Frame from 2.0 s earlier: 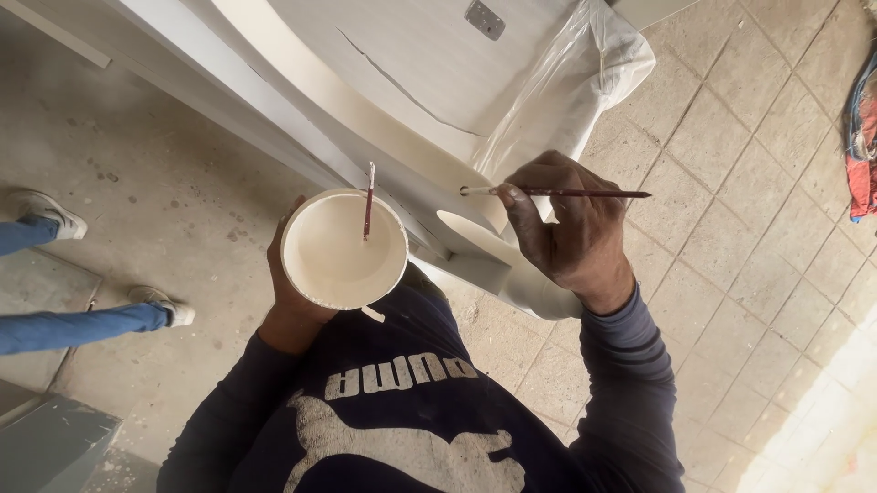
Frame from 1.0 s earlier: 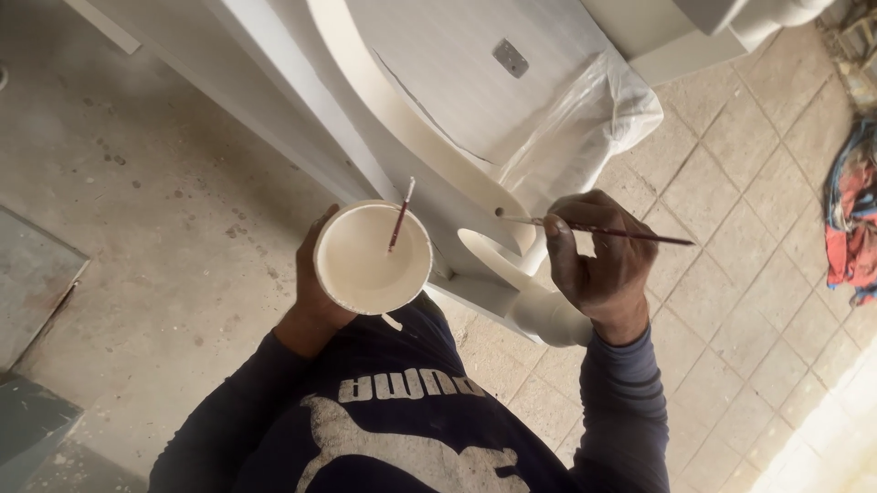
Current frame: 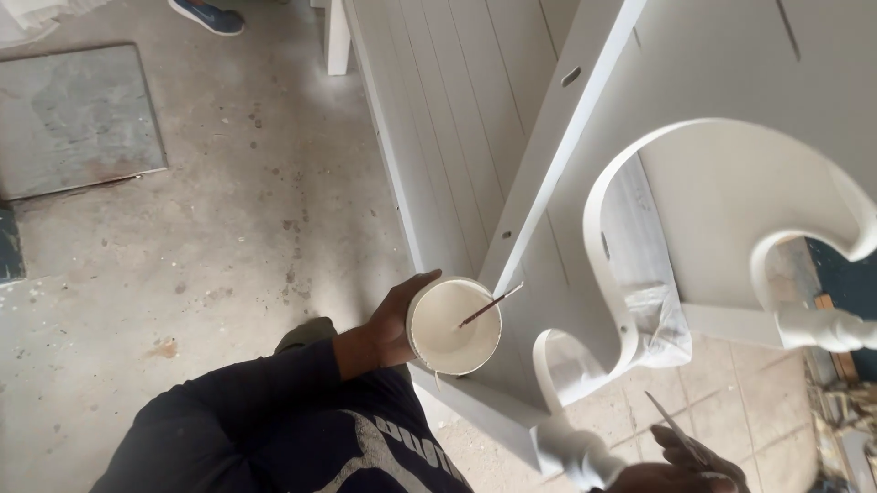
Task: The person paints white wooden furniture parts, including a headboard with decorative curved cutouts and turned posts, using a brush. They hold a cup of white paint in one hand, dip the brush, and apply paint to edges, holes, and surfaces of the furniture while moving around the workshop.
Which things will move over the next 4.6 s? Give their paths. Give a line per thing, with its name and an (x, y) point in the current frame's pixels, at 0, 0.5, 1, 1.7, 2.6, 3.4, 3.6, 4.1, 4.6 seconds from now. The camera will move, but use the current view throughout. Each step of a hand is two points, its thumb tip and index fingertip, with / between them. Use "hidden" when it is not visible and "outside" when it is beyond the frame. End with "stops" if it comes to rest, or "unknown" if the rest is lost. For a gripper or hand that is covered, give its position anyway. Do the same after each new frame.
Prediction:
white paint cup: (454, 326) (314, 387) (233, 392) (269, 367) (320, 394) (250, 385) (230, 387) (192, 384) (192, 380)
thin maroon paintbrush: (692, 446) outside (348, 478) (406, 465) (429, 446) (344, 442) (318, 445) (271, 448) (263, 454)
spare maroon paintbrush: (491, 305) (353, 366) (267, 365) (296, 334) (344, 361) (275, 351) (255, 353) (216, 350) (218, 348)
left hand: (436, 269)/(473, 292) (301, 333)/(320, 351) (210, 340)/(252, 358) (228, 324)/(275, 329) (274, 356)/(327, 357) (206, 345)/(259, 348) (186, 345)/(239, 348) (148, 345)/(200, 346) (155, 338)/(201, 345)
right hand: (712, 464)/(672, 437) outside (361, 484)/(352, 465) (421, 466)/(408, 452) (439, 445)/(424, 429) (348, 441)/(337, 421) (324, 446)/(314, 426) (276, 449)/(268, 430) (265, 455)/(257, 441)

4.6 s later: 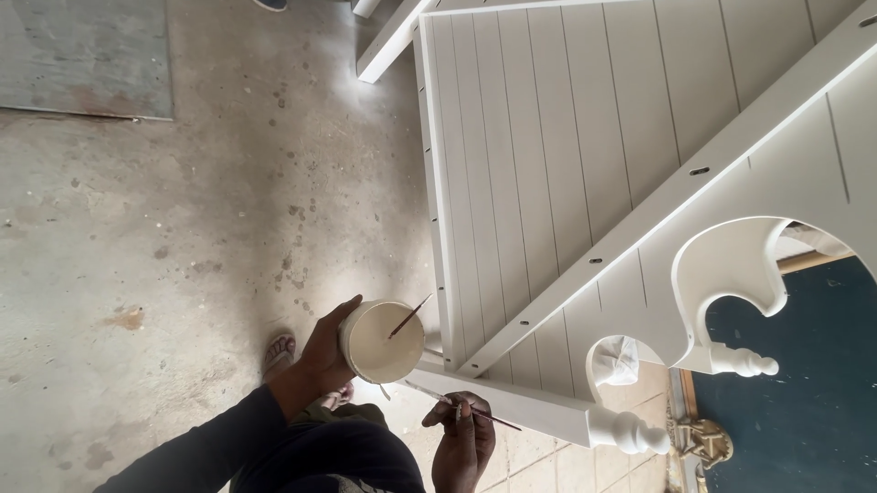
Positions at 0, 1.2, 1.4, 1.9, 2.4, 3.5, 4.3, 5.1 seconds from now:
white paint cup: (382, 341) (503, 381) (514, 389) (533, 411) (528, 415) (462, 389) (416, 363) (391, 351)
thin maroon paintbrush: (465, 407) (584, 456) (599, 463) (612, 484) (601, 487) (533, 465) (483, 435) (460, 425)
spare maroon paintbrush: (410, 316) (526, 357) (537, 367) (555, 392) (548, 398) (484, 370) (440, 344) (416, 330)
left hand: (355, 299)/(386, 312) (484, 343)/(508, 353) (501, 353)/(522, 364) (525, 367)/(543, 385) (525, 372)/(537, 385) (455, 344)/(477, 358) (405, 317)/(431, 332) (377, 304)/(404, 317)
right hand: (468, 407)/(456, 397) (584, 458)/(578, 439) (596, 468)/(592, 453) (615, 489)/(607, 473) outside/(596, 479) (528, 463)/(525, 452) (472, 428)/(478, 422) (449, 416)/(456, 410)

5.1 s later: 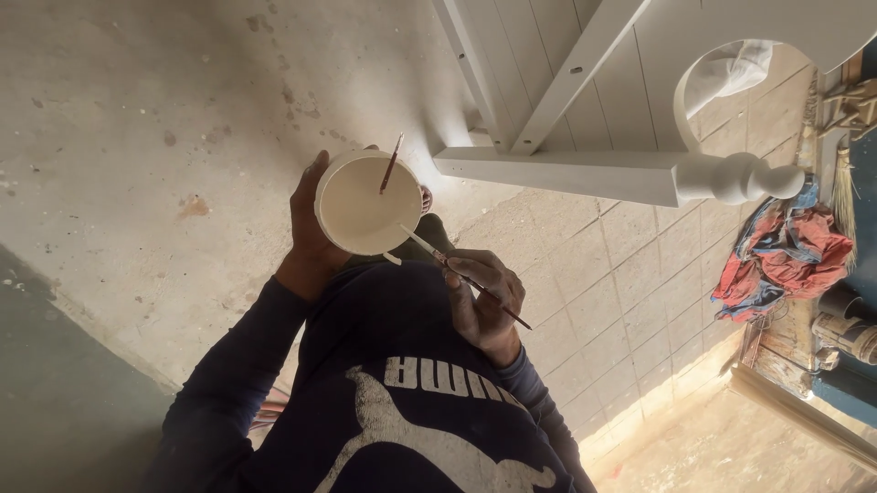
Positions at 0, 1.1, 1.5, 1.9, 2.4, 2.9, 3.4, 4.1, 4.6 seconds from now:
white paint cup: (369, 203) (361, 193) (369, 189) (360, 199) (391, 209) (466, 227) (512, 271) (557, 291) (558, 298)
thin maroon paintbrush: (465, 277) (463, 276) (463, 268) (465, 264) (492, 277) (580, 283) (605, 300) (644, 321) (643, 324)
spare maroon paintbrush: (391, 164) (385, 151) (389, 148) (378, 158) (411, 167) (490, 189) (535, 239) (584, 264) (586, 272)
left hand: (318, 156)/(371, 151) (305, 149)/(361, 148) (310, 146)/(356, 148) (302, 167)/(355, 161) (333, 179)/(381, 169) (412, 201)/(460, 188) (473, 253)/(509, 237) (529, 271)/(559, 258) (532, 280)/(562, 265)
right hand: (449, 269)/(454, 262) (445, 267)/(446, 257) (444, 263)/(445, 250) (448, 259)/(447, 248) (471, 274)/(471, 263) (567, 278)/(566, 265) (602, 296)/(602, 284) (646, 315)/(646, 305) (645, 319)/(648, 309)

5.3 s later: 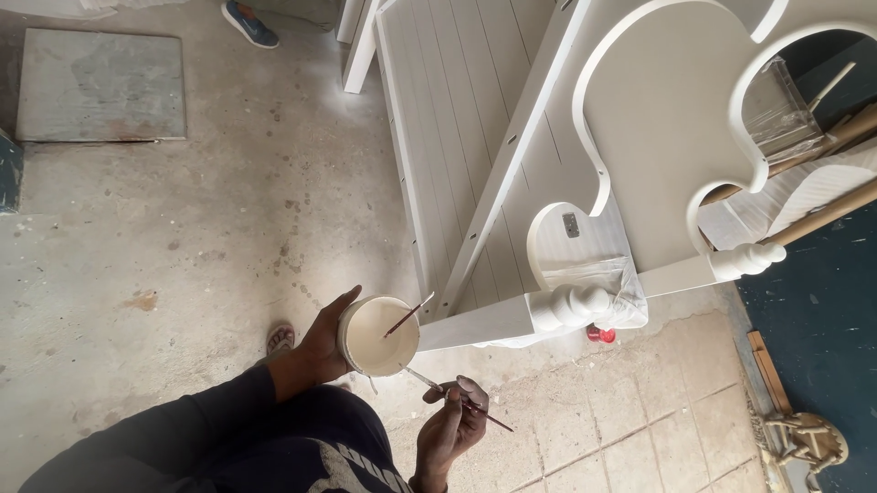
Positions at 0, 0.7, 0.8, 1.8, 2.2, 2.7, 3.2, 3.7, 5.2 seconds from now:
white paint cup: (380, 336) (363, 289) (358, 280) (324, 248) (300, 244) (279, 244) (300, 264) (357, 337) (569, 432)
thin maroon paintbrush: (458, 398) (437, 341) (428, 326) (386, 289) (360, 278) (328, 275) (331, 301) (398, 399) outside
spare maroon paintbrush: (408, 315) (390, 266) (385, 257) (351, 227) (327, 221) (308, 223) (334, 248) (391, 321) (600, 441)
left hand: (355, 287)/(392, 310) (331, 242)/(374, 266) (326, 233)/(369, 256) (294, 204)/(337, 227) (272, 200)/(311, 222) (256, 204)/(295, 225) (288, 222)/(319, 241) (344, 290)/(375, 312) (579, 385)/(580, 414)
right hand: (458, 391)/(461, 377) (435, 333)/(437, 320) (429, 321)/(430, 307) (384, 285)/(388, 271) (357, 274)/(361, 259) (328, 271)/(332, 259) (326, 297)/(332, 286) (388, 397)/(394, 384) outside

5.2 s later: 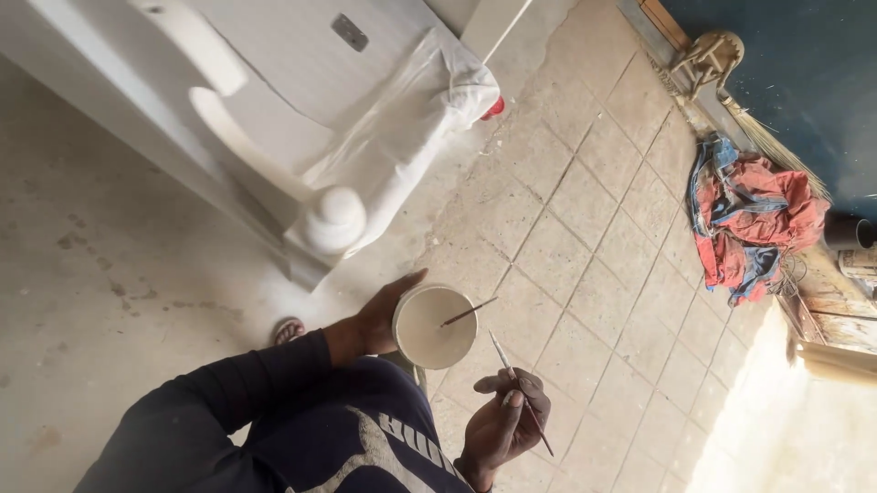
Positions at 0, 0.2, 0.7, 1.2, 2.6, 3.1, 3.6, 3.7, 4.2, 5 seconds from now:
white paint cup: (434, 326) (492, 261) (530, 119) (512, 9) outside outside outside outside outside outside
thin maroon paintbrush: (521, 392) (599, 315) (680, 92) outside outside outside outside outside outside outside
spare maroon paintbrush: (469, 311) (523, 245) (547, 90) outside outside outside outside outside outside outside
left hand: (422, 269)/(438, 299) (473, 218)/(490, 244) (493, 83)/(521, 90) outside outside outside outside outside outside outside
right hand: (521, 394)/(524, 378) (599, 323)/(600, 305) (683, 94)/(671, 85) outside outside outside outside outside outside outside

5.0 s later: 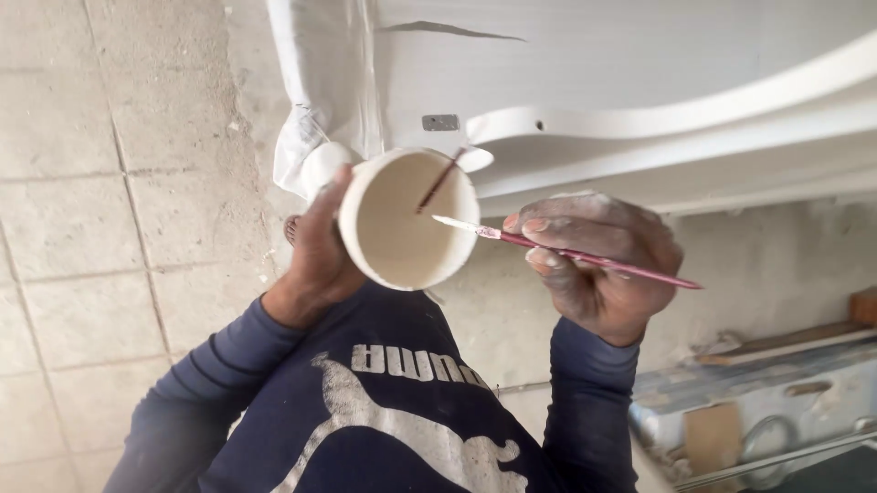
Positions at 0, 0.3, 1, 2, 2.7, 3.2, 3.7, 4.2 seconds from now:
white paint cup: (407, 219) (405, 210) (413, 157) (481, 113) (472, 113) (465, 105) (452, 107) (444, 103)
thin maroon paintbrush: (566, 252) (469, 237) (534, 170) (630, 62) (656, 96) (626, 115) (704, 123) (664, 99)
spare maroon paintbrush: (445, 173) (454, 160) (470, 103) (540, 54) (534, 61) (525, 54) (512, 54) (504, 48)
left hand: (335, 173)/(394, 161) (342, 156)/(400, 145) (357, 106)/(422, 102) (423, 52)/(472, 68) (415, 44)/(466, 75) (411, 39)/(465, 66) (394, 44)/(445, 59) (384, 44)/(436, 59)
right hand: (541, 263)/(549, 238) (437, 243)/(443, 220) (531, 168)/(537, 161) (670, 25)/(634, 60) (698, 95)/(660, 88) (660, 116)/(643, 106) (725, 117)/(713, 125) (665, 90)/(662, 103)

